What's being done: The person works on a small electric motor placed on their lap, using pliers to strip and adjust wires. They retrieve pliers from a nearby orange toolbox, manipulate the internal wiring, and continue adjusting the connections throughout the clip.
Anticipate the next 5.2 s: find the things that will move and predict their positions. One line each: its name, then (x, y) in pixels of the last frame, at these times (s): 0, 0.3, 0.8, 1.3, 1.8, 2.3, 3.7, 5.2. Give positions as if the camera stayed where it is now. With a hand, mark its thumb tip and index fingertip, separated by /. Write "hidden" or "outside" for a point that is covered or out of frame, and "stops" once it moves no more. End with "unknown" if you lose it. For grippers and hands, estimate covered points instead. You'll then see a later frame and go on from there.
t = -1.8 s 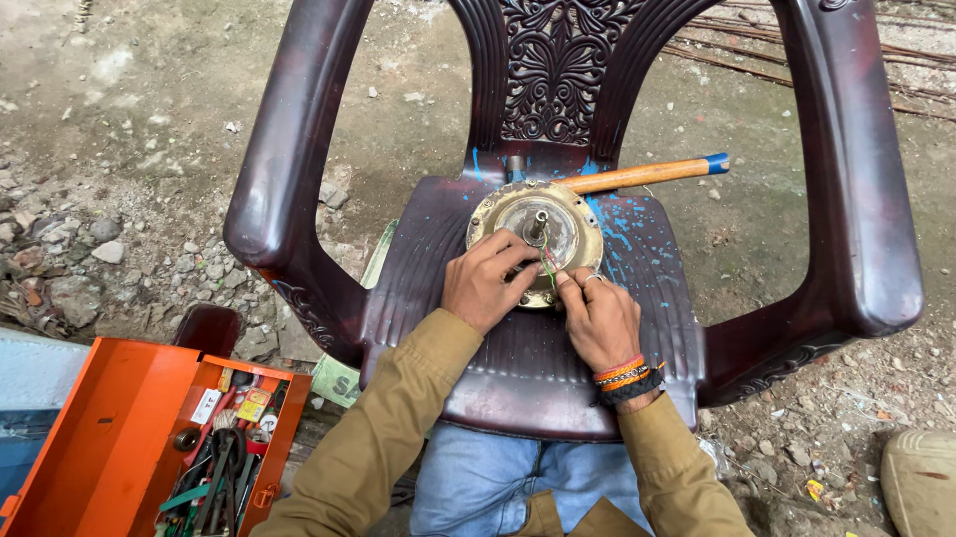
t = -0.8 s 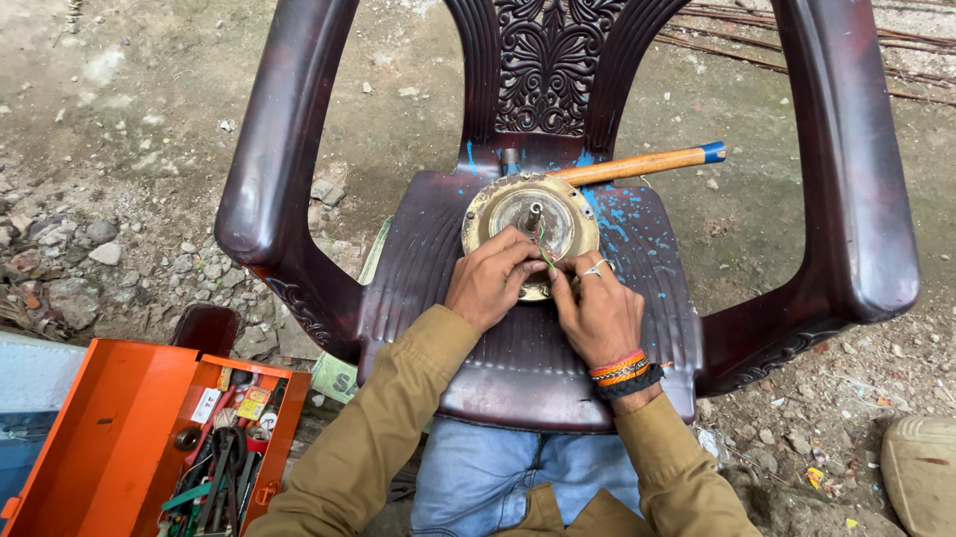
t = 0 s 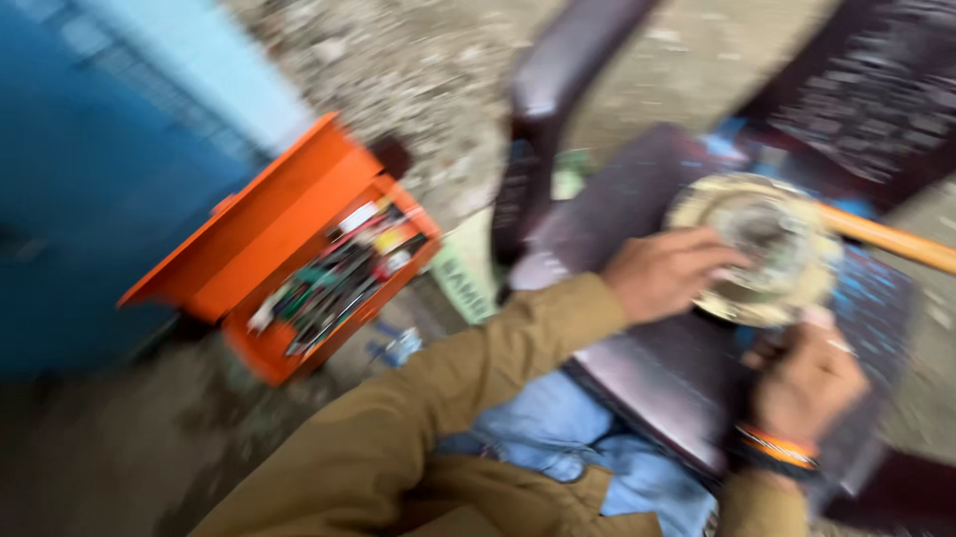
green-handled wire stripper pliers: (311, 277) (311, 277) (311, 277) (233, 310) (180, 351) (152, 367) (184, 357) (719, 184)
large black-handled scissors: (344, 276) (344, 276) (344, 276) (308, 283) (289, 298) (275, 316) (377, 231) (377, 231)
left hand: (721, 276)/(745, 259) (654, 324)/(666, 305) (327, 270)/(324, 241) (284, 305)/(284, 297) (268, 341)/(263, 338) (225, 351)/(224, 352) (329, 394)/(324, 378) (671, 173)/(672, 162)
right hand: (815, 315)/(774, 354) (862, 384)/(817, 408) (487, 352)/(481, 342) (317, 297)/(319, 292) (299, 312)/(306, 321) (304, 346)/(301, 325) (309, 351)/(271, 315) (672, 205)/(673, 212)

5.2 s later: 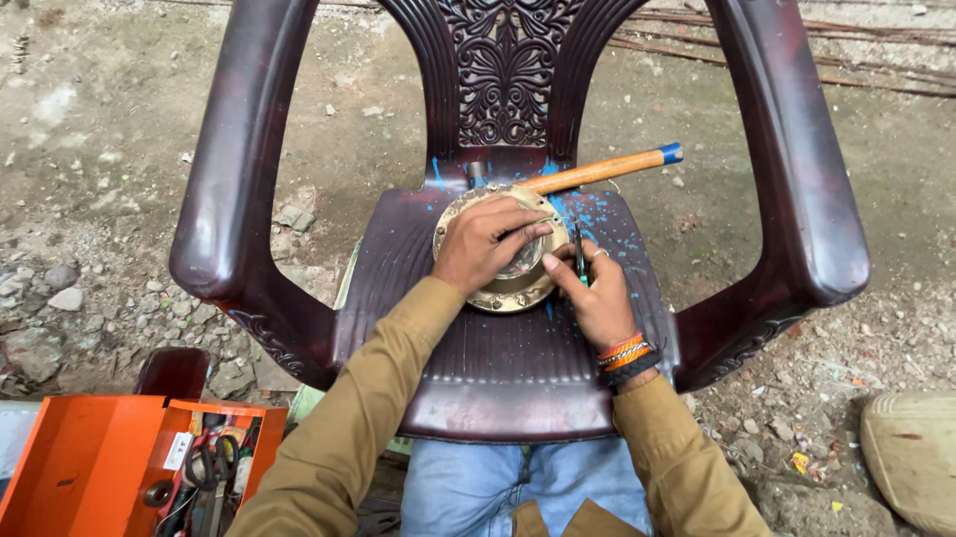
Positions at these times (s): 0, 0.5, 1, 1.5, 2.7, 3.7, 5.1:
green-handled wire stripper pliers: (580, 257) (597, 255) (605, 265) (621, 269) (605, 266) stops
thin coloured motor wires: (538, 231) (578, 229) (593, 241) (595, 248) (599, 236) (597, 237) (588, 238)
left hand: (542, 233)/(541, 220) (577, 227)/(566, 214) (591, 238)/(592, 230) (587, 243)/(588, 233) (597, 238)/(597, 226) (594, 239)/(595, 228) (571, 242)/(586, 230)
right hand: (550, 260)/(554, 263) (569, 253)/(589, 246) (578, 263)/(597, 259) (594, 262)/(595, 265) (583, 264)/(593, 272) (581, 265)/(597, 259) (579, 263)/(597, 255)

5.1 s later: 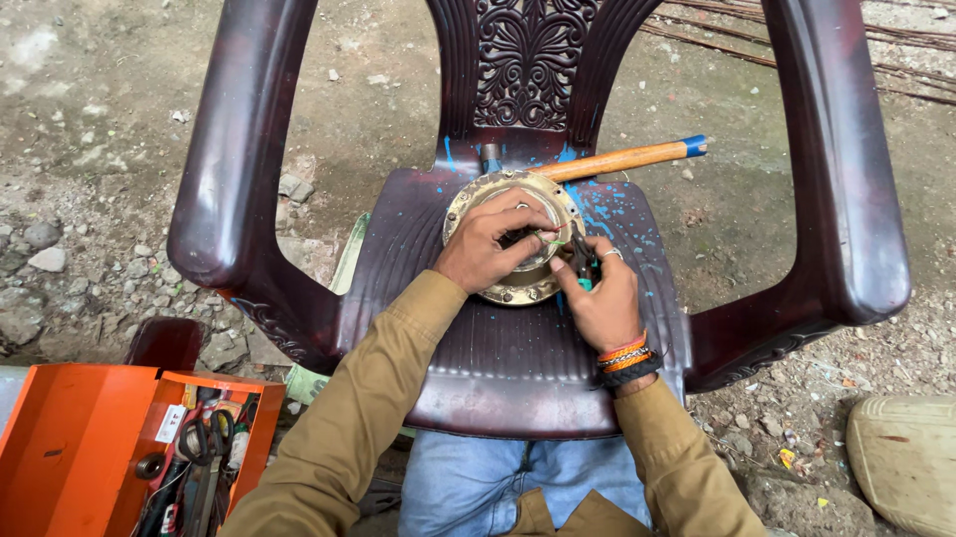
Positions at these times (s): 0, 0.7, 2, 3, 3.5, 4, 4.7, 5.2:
thin coloured motor wires: (556, 236) (550, 236) (536, 242) (543, 245) (555, 245) (552, 244) (553, 244) (557, 250)
left hand: (539, 244)/(550, 228) (543, 243)/(549, 229) (491, 254)/(521, 229) (533, 250)/(524, 233) (548, 247)/(552, 236) (547, 248)/(537, 224) stops
right hand: (555, 261)/(571, 249) (550, 265)/(582, 260) (549, 266)/(567, 256) (551, 268)/(565, 261) (539, 274)/(548, 264) (538, 272)/(557, 260) (539, 277)/(555, 262) (545, 273)/(557, 285)

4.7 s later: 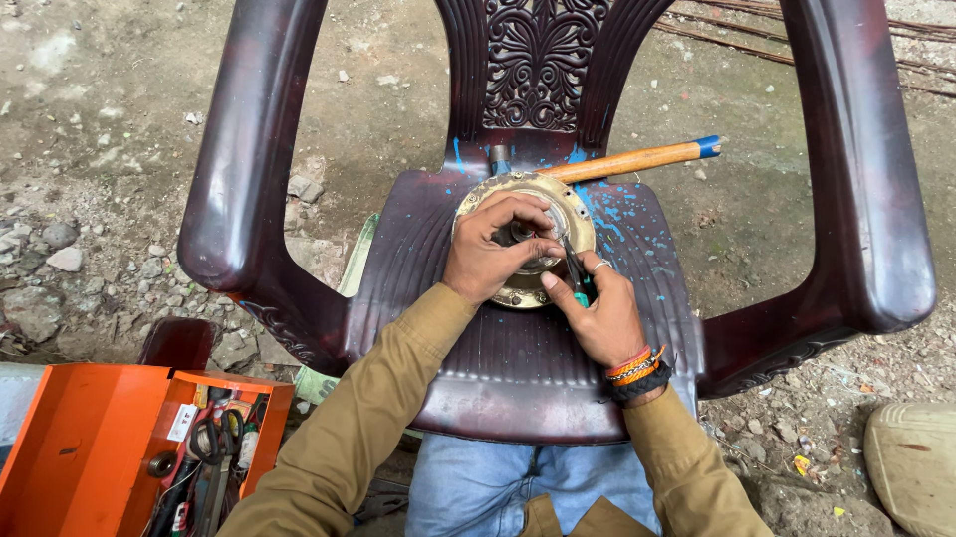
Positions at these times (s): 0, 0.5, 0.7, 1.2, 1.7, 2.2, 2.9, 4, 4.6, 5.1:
green-handled wire stripper pliers: (575, 270) (579, 276) (589, 272) (585, 268) (640, 253) (607, 257) (584, 261) stops
left hand: (553, 248)/(544, 228) (558, 253)/(546, 230) (559, 252)/(547, 229) (556, 260)/(552, 230) (551, 243)/(565, 224) (559, 247)/(565, 227) (564, 242)/(559, 230) stops
right hand: (546, 280)/(562, 264) (553, 276)/(564, 287) (558, 269)/(570, 264) (555, 260)/(565, 261) (609, 235)/(611, 242) (579, 241)/(588, 242) (560, 268)/(571, 253) (553, 272)/(572, 260) stops

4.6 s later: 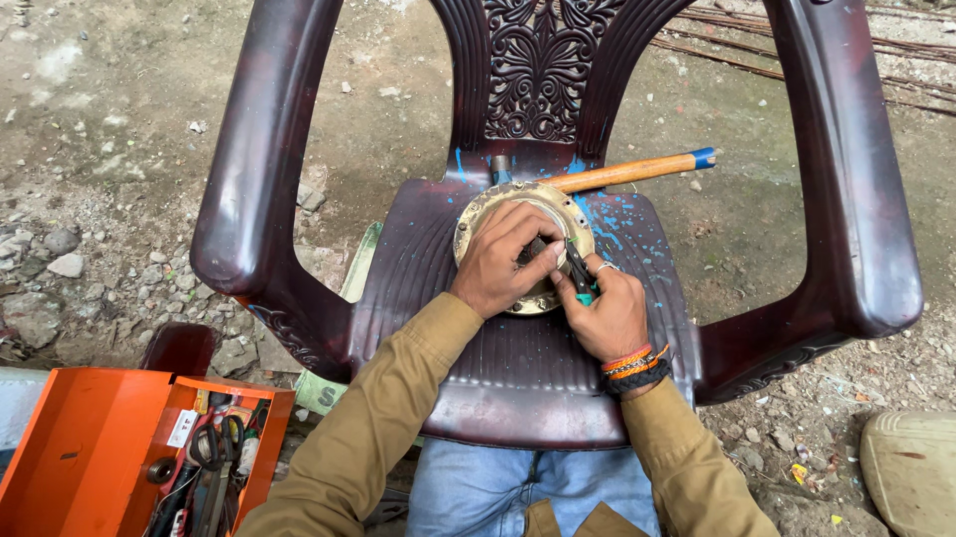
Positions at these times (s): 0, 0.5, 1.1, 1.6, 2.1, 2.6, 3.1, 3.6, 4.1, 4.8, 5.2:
right hand: (553, 274)/(573, 270) (554, 275)/(571, 269) (555, 274)/(576, 279) (565, 281)/(582, 279) (566, 282)/(583, 280) (556, 275)/(575, 283) (552, 278)/(564, 274) (548, 285)/(547, 278) (552, 278)/(565, 282) (558, 276)/(571, 280) (560, 280)/(575, 285)

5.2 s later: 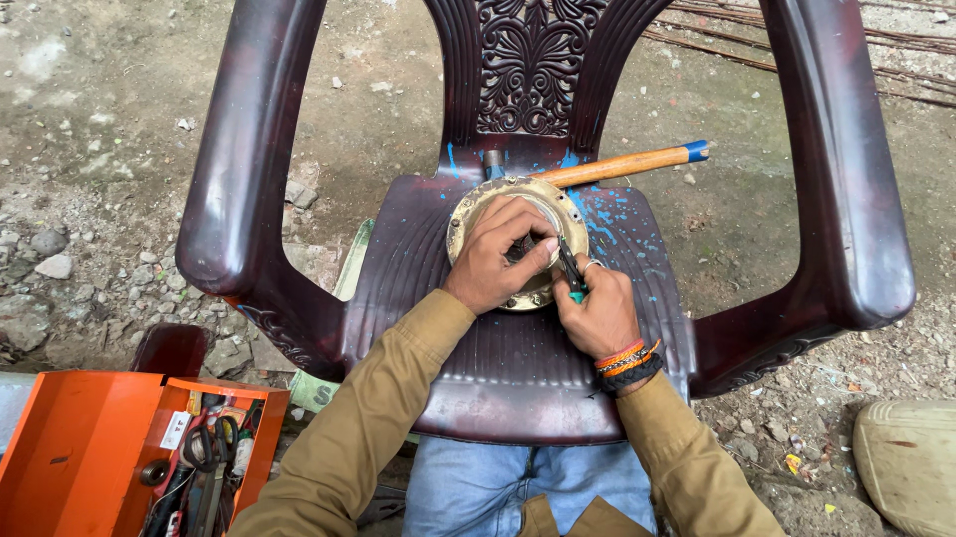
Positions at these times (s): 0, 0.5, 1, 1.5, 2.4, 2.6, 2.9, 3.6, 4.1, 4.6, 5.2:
green-handled wire stripper pliers: (571, 268) (570, 269) (571, 270) (571, 270) (569, 271) (569, 268) (580, 279) (599, 259) (627, 250) (609, 246) (586, 270)
right hand: (555, 276)/(570, 281) (558, 277)/(568, 279) (558, 278)/(567, 279) (557, 277)/(567, 278) (549, 275)/(552, 271) (543, 277)/(547, 291) (557, 272)/(567, 294) (569, 251)/(579, 240) (600, 228)/(605, 230) (582, 238)/(583, 241) (556, 266)/(571, 267)

